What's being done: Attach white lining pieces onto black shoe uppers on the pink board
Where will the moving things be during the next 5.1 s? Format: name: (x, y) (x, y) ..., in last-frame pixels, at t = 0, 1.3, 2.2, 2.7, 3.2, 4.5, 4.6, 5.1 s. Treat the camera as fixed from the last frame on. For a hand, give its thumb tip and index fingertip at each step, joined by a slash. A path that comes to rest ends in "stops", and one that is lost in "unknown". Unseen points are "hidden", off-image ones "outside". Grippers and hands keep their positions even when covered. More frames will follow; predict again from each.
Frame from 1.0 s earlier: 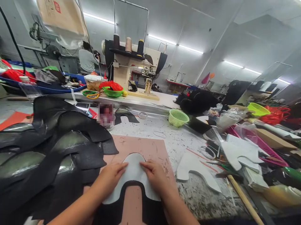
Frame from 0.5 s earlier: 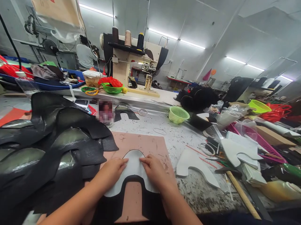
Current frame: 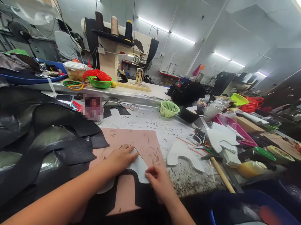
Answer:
black shoe upper: (142, 193) (140, 192) (133, 186) (137, 197) (136, 201) (135, 202) (136, 200) (99, 215)
white lining piece: (138, 166) (122, 165) (126, 167) (124, 166) (122, 168) (122, 168) (122, 167) (126, 163)
left hand: (132, 158)/(136, 156) (116, 177)/(125, 159) outside/(96, 212) outside/(92, 221) outside/(88, 223) outside/(89, 221) outside/(89, 220) outside/(91, 219)
right hand: (146, 173)/(145, 173) (128, 156)/(120, 153) (96, 219)/(88, 207) (95, 199)/(94, 204) (95, 206)/(92, 213) (96, 204)/(91, 213) (97, 198)/(92, 204) (94, 203)/(101, 191)

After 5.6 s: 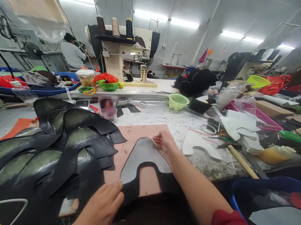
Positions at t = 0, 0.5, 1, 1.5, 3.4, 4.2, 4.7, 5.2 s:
black shoe upper: (162, 178) (162, 179) (175, 184) (181, 190) hidden hidden hidden hidden
white lining piece: (145, 152) (151, 153) (156, 154) (163, 159) hidden (283, 210) stops
black shoe upper: (126, 105) (126, 105) (126, 105) (126, 105) (137, 106) (147, 140) (147, 137) (130, 135)
white lining piece: (197, 141) (197, 141) (197, 141) (197, 141) (191, 140) (190, 139) (196, 140) (198, 137)
left hand: (122, 200)/(121, 202) (146, 147)/(148, 145) (167, 169)/(164, 150) (168, 164)/(172, 154) (135, 103)/(134, 104) (148, 162)/(153, 156) (159, 143)/(153, 140) (141, 150)/(137, 143)
right hand: (154, 132)/(153, 137) (162, 145)/(159, 146) (205, 208)/(206, 214) (192, 201)/(182, 185) (199, 140)/(195, 136) (200, 138)/(196, 137) (206, 144)/(203, 141) (200, 140)/(199, 139)

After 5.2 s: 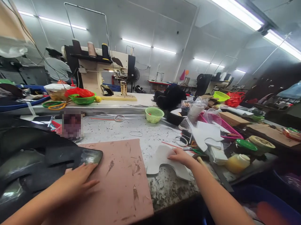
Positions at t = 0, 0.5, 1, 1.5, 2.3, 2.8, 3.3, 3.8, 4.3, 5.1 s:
black shoe upper: (87, 159) (121, 162) (126, 174) (102, 188) (113, 218) (115, 217) (118, 219) (120, 219) (120, 219) (108, 224)
white lining piece: (165, 156) (166, 166) (189, 184) (130, 167) (95, 186) (97, 184) (105, 186) (112, 182) (95, 190) (91, 188)
left hand: (97, 178)/(99, 168) (150, 154)/(153, 151) (129, 162)/(131, 167) (100, 175)/(100, 174) (86, 189)/(95, 179) (88, 189)/(97, 180) (106, 180)/(115, 178) (110, 189)/(118, 174) (102, 176)/(108, 167) outside
right hand: (168, 158)/(168, 157) (172, 170)/(167, 170) (199, 185)/(194, 185) (141, 183)/(130, 175) (109, 180)/(102, 175) (109, 179)/(102, 175) (119, 187)/(116, 182) (137, 197)/(134, 200) (105, 185)/(107, 167) outside

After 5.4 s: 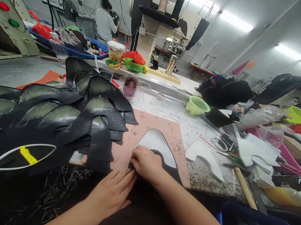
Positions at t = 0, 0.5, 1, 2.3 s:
left hand: (135, 197)/(136, 179) (130, 198)/(133, 179) (131, 196)/(133, 181) (138, 184)/(134, 173)
right hand: (132, 159)/(132, 161) (133, 163)/(132, 168) (133, 159)/(133, 155) (164, 123)/(163, 127)

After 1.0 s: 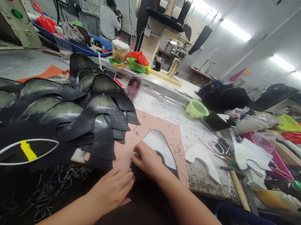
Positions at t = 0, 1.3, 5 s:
left hand: (133, 195)/(135, 180) (140, 183)/(136, 172) (130, 122)/(133, 118)
right hand: (135, 158)/(135, 154) (167, 125)/(166, 128) unknown

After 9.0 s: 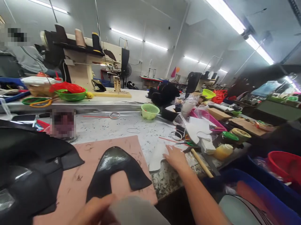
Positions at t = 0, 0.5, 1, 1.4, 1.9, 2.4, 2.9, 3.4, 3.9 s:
black shoe upper: (116, 161) (116, 161) (116, 161) (131, 198) stops
white lining piece: (140, 166) (113, 189) (105, 195) (114, 167) (115, 165) (117, 165) (117, 164) (101, 177) (110, 174)
right hand: (167, 153)/(167, 145) (142, 167)/(139, 158) (115, 195)/(117, 168) (122, 166)/(117, 162) (124, 165)/(119, 161) (130, 169)/(125, 165) (133, 160)/(130, 161) (105, 171)/(107, 156) (113, 164)/(110, 156)

